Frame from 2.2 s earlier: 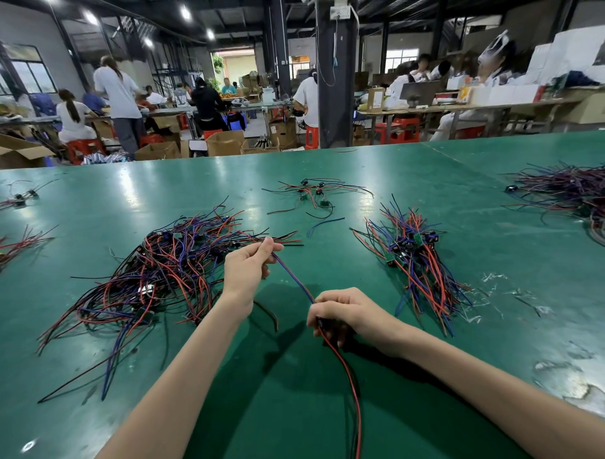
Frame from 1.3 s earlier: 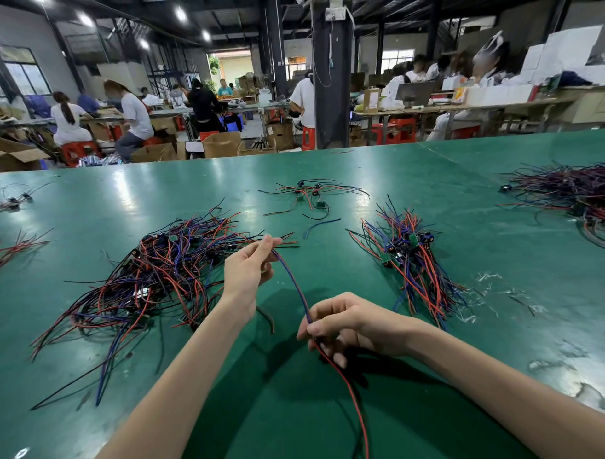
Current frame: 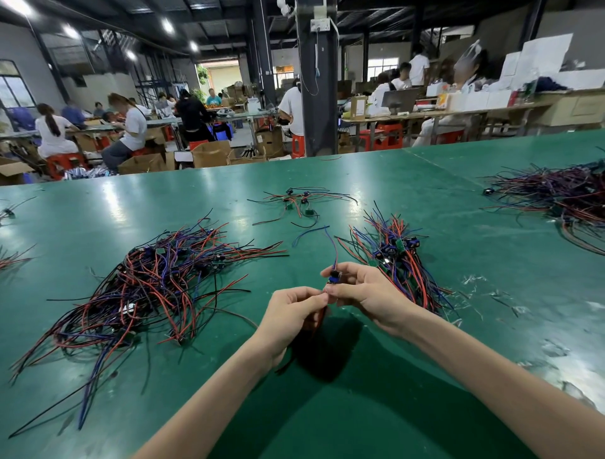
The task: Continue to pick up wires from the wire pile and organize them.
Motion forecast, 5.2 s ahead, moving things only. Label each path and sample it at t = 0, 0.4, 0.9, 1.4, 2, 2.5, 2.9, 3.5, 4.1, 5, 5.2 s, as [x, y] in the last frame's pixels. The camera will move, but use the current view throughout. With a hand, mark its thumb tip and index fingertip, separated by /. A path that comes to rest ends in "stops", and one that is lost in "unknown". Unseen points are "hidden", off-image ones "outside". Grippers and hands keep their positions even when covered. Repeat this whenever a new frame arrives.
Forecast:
small circuit board with red, black and blue wires: [335, 277] [336, 277] [355, 263] [373, 250] [376, 249] [373, 241] [373, 246] [377, 238] [384, 237] [409, 247] [407, 249]
left hand: [329, 298]/[334, 303] [334, 299]/[335, 309] [350, 309]/[353, 309] [359, 314]/[363, 315] [352, 307]/[339, 338] [325, 310]/[319, 336] [355, 315]/[360, 342] [344, 306]/[355, 323] [355, 304]/[362, 328] [353, 307]/[369, 320] [347, 305]/[362, 319]
right hand: [325, 292]/[320, 277] [327, 291]/[321, 274] [343, 277]/[343, 264] [361, 260]/[362, 248] [364, 257]/[365, 244] [360, 247]/[365, 232] [360, 252]/[366, 240] [362, 246]/[368, 229] [372, 244]/[377, 232] [405, 254]/[412, 236] [406, 254]/[410, 239]

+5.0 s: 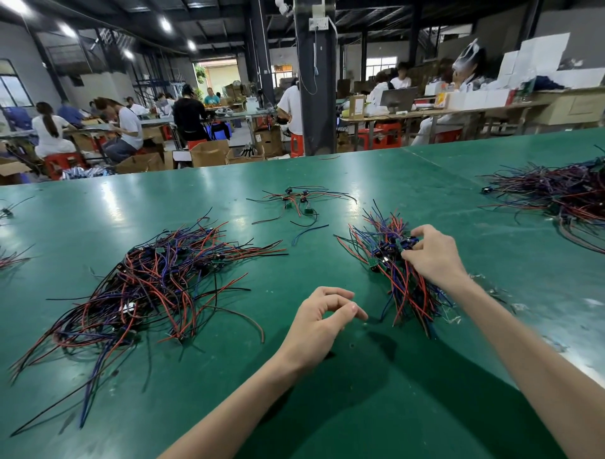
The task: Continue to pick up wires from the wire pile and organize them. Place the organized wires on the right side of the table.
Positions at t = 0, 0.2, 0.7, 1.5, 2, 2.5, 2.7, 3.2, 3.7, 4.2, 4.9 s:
small circuit board with red, black and blue wires: hidden hidden hidden [248, 289] [279, 319] [284, 329] [301, 308] [322, 289] [327, 290] [333, 301] [323, 288]
left hand: [353, 304]/[369, 318] [347, 302]/[361, 317] [214, 291]/[215, 275] [261, 261]/[262, 255] [310, 281]/[295, 256] [313, 275]/[303, 261] [301, 274]/[308, 276] [294, 288]/[299, 292] [254, 285]/[260, 286] [324, 303]/[335, 309] [326, 304]/[322, 295]
right hand: [405, 252]/[411, 234] [405, 252]/[409, 237] [347, 278]/[347, 268] [333, 288]/[329, 277] [304, 308]/[302, 300] [305, 309]/[306, 308] [324, 282]/[323, 283] [346, 266]/[342, 265] [349, 265]/[343, 263] [344, 266]/[337, 256] [328, 282]/[322, 277]

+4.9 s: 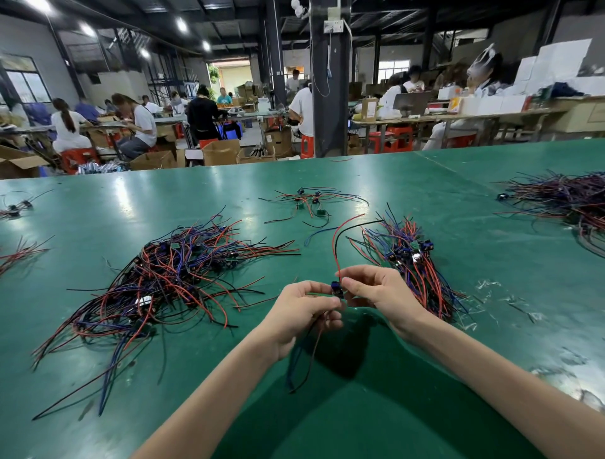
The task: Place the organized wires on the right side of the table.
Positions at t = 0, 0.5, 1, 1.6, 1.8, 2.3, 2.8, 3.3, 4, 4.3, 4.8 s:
small circuit board with red, black and blue wires: [337, 289] [338, 289] [341, 291] [345, 296] [345, 302] [344, 308] [337, 313] [343, 322] [345, 315] [344, 319] [346, 323]
left hand: [339, 304]/[336, 295] [344, 300]/[336, 300] [350, 304]/[339, 306] [354, 291]/[345, 316] [328, 275]/[334, 290] [332, 279]/[328, 292] [333, 278]/[329, 293] [339, 288]/[338, 299] [335, 281]/[329, 279] [330, 278]/[321, 279] [312, 268]/[310, 268]
right hand: [342, 283]/[336, 277] [338, 283]/[333, 291] [339, 277]/[334, 293] [336, 277]/[337, 296] [332, 282]/[332, 301] [329, 288]/[338, 308] [326, 290]/[342, 316] [328, 299]/[342, 323] [325, 298]/[339, 315] [322, 301]/[335, 320] [322, 306]/[335, 323]

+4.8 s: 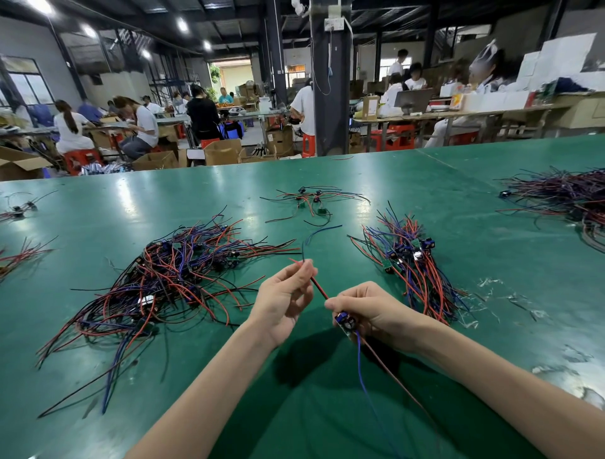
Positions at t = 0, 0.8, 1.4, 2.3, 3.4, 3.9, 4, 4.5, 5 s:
left hand: [312, 267]/[310, 267] [308, 272]/[307, 270] [310, 274]/[312, 270] [294, 263]/[299, 260] [289, 259]/[298, 273] [281, 256]/[292, 277] [278, 255]/[295, 273] [285, 262]/[281, 283] [282, 257]/[292, 278]

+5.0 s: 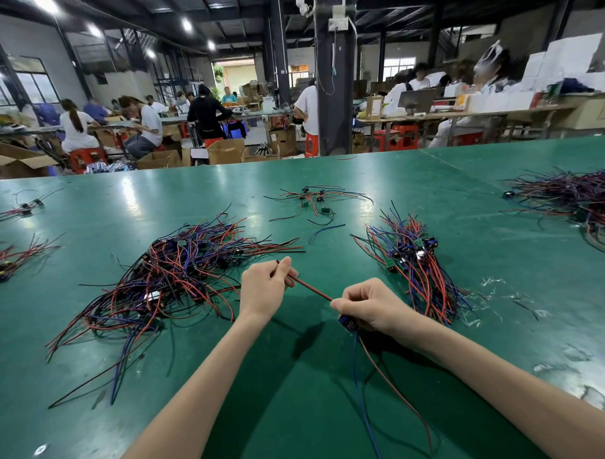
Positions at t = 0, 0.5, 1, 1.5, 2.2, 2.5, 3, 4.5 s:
small circuit board with red, black and blue wires: [349, 323] [346, 317] [344, 311] [340, 314] [340, 312] [340, 316] [340, 311] [335, 321]
left hand: [286, 255]/[296, 275] [281, 247]/[296, 263] [337, 281]/[339, 291] [334, 281]/[333, 291] [335, 280]/[334, 288] [337, 282]/[331, 289] [336, 275]/[333, 288] [303, 257]/[301, 270]
right hand: [329, 303]/[346, 317] [328, 296]/[344, 314] [329, 288]/[337, 307] [325, 295]/[343, 313] [326, 292]/[342, 309] [325, 294]/[341, 312] [326, 291]/[342, 307] [320, 301]/[340, 316]

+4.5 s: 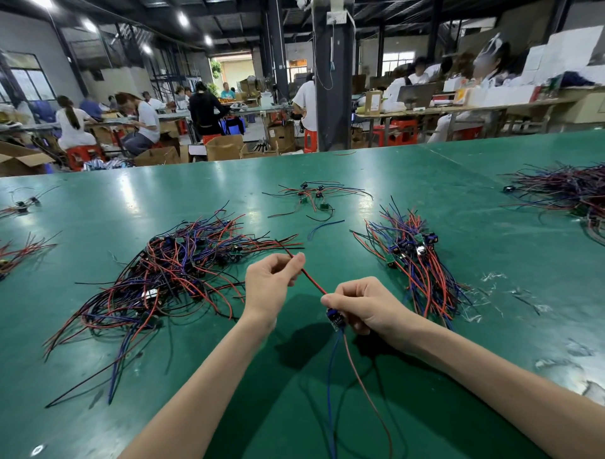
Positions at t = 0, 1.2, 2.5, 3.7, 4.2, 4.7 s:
small circuit board with red, black and blue wires: [336, 318] [337, 325] [337, 325] [336, 332] stops
left hand: [302, 254]/[300, 267] [278, 249]/[281, 258] [276, 252]/[280, 257] [277, 254]/[281, 263] [280, 252]/[284, 260] [282, 252]/[285, 260]
right hand: [319, 298]/[340, 313] [321, 303]/[336, 320] [320, 304]/[335, 323] [317, 312]/[334, 328] [317, 312]/[333, 329] [315, 317]/[334, 332]

